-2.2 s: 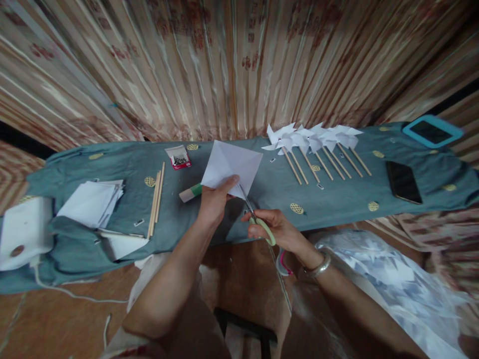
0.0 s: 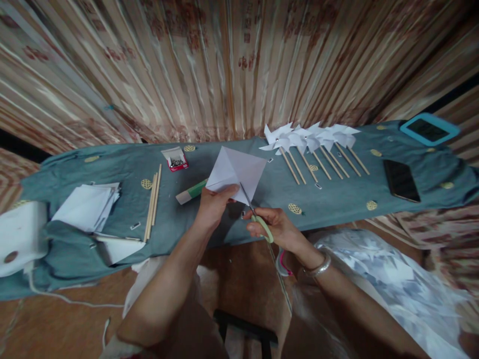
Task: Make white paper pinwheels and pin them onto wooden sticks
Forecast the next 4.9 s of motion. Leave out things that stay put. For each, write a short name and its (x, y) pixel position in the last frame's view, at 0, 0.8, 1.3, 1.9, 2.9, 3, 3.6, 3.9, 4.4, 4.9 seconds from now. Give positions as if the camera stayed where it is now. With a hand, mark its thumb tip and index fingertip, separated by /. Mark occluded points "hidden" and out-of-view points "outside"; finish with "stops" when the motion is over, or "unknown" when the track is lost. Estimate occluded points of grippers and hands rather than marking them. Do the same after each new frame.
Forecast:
white creased paper square: (236, 175) (237, 176) (236, 175) (234, 175) (231, 174) (231, 174) (233, 187) (244, 198) (259, 198) (262, 188)
scissors with light green handles: (254, 213) (255, 213) (252, 212) (251, 213) (248, 214) (248, 215) (282, 188) (281, 184) (287, 180) (295, 171)
left hand: (241, 187)/(235, 185) (242, 188)/(235, 186) (241, 187)/(234, 185) (239, 187)/(233, 187) (235, 186)/(230, 187) (235, 186)/(230, 187) (233, 191)/(229, 187) (242, 202)/(241, 198) (248, 204)/(246, 210) (236, 196)/(236, 201)
right hand: (243, 229)/(243, 224) (244, 229)/(246, 222) (242, 225)/(244, 222) (239, 227)/(243, 222) (236, 230)/(240, 224) (235, 230)/(239, 225) (270, 194)/(268, 195) (271, 186)/(264, 184) (267, 188)/(272, 182) (276, 177)/(281, 172)

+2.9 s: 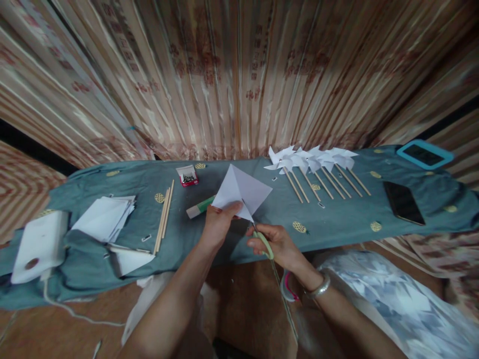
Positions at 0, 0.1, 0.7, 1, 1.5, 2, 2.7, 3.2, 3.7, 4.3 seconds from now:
white creased paper square: (241, 191) (241, 192) (242, 204) (252, 214) (266, 215) (269, 205) (244, 200) (220, 183) (222, 184) (224, 184)
scissors with light green handles: (256, 230) (256, 231) (288, 206) (287, 203) (293, 199) (299, 191) (274, 192) (245, 230) stops
left hand: (244, 203)/(239, 203) (244, 203)/(239, 204) (242, 208)/(238, 203) (250, 218)/(249, 214) (256, 220)/(254, 226) (244, 212)/(244, 217) (240, 194)/(238, 194) (214, 180)/(215, 181) stops
right hand: (245, 245)/(248, 240) (244, 246)/(247, 241) (276, 212)/(274, 213) (278, 205)/(271, 201) (274, 205)/(278, 200) (282, 196)/(286, 191) (257, 192)/(260, 195) (238, 237)/(232, 236) (234, 241)/(230, 241) (233, 241)/(232, 240)

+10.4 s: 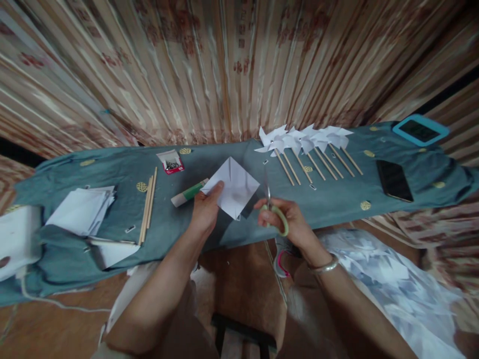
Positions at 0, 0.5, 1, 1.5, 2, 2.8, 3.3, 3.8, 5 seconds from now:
white creased paper square: (232, 186) (222, 180) (224, 181) (225, 182) (225, 181) (209, 173) (242, 201) (246, 189) (217, 175)
scissors with light green handles: (269, 204) (244, 222) (241, 221) (239, 220) (239, 220) (242, 227) (279, 188) (280, 187) (245, 219)
left hand: (226, 180)/(225, 180) (217, 176)/(215, 176) (218, 176)/(218, 180) (218, 177)/(218, 178) (220, 176)/(218, 178) (201, 168)/(200, 169) (239, 192)/(237, 193) (229, 184)/(243, 183) (227, 184)/(220, 181)
right hand: (258, 211)/(256, 210) (234, 233)/(236, 236) (230, 231)/(232, 232) (228, 230)/(232, 231) (227, 230)/(231, 230) (232, 242)/(235, 242) (262, 199)/(267, 190) (261, 192)/(266, 187) (234, 233)/(237, 233)

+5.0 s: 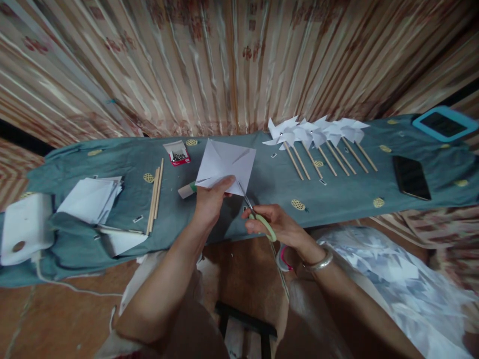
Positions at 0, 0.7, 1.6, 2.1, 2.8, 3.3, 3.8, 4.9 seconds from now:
white creased paper square: (225, 167) (229, 167) (228, 167) (228, 168) (233, 172) (236, 174) (236, 173) (231, 172)
left hand: (236, 176)/(228, 173) (239, 178)/(230, 174) (237, 178)/(230, 176) (236, 181)/(228, 177) (242, 184)/(234, 179) (244, 185)/(236, 180) (244, 185)/(236, 180) (240, 184)/(232, 179)

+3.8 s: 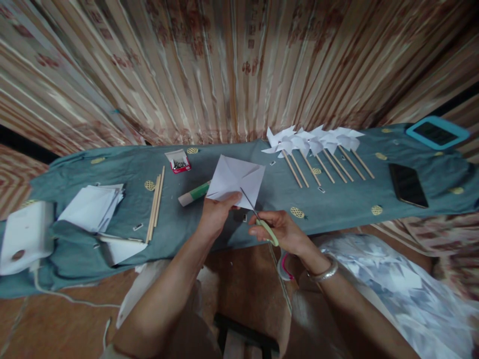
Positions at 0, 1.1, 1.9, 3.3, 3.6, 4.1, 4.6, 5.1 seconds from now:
white creased paper square: (236, 182) (231, 180) (245, 206) stops
scissors with light green handles: (258, 217) (257, 221) (285, 192) (273, 190) stops
left hand: (244, 194)/(236, 188) (240, 192)/(232, 187) (247, 213)/(243, 210) (243, 224)/(250, 213) stops
right hand: (245, 234)/(251, 229) (244, 236)/(252, 231) (284, 199)/(293, 192) (272, 194)/(279, 190) (276, 197)/(280, 194) (244, 197)/(239, 202) (243, 186)/(238, 190) (260, 193)/(257, 181)

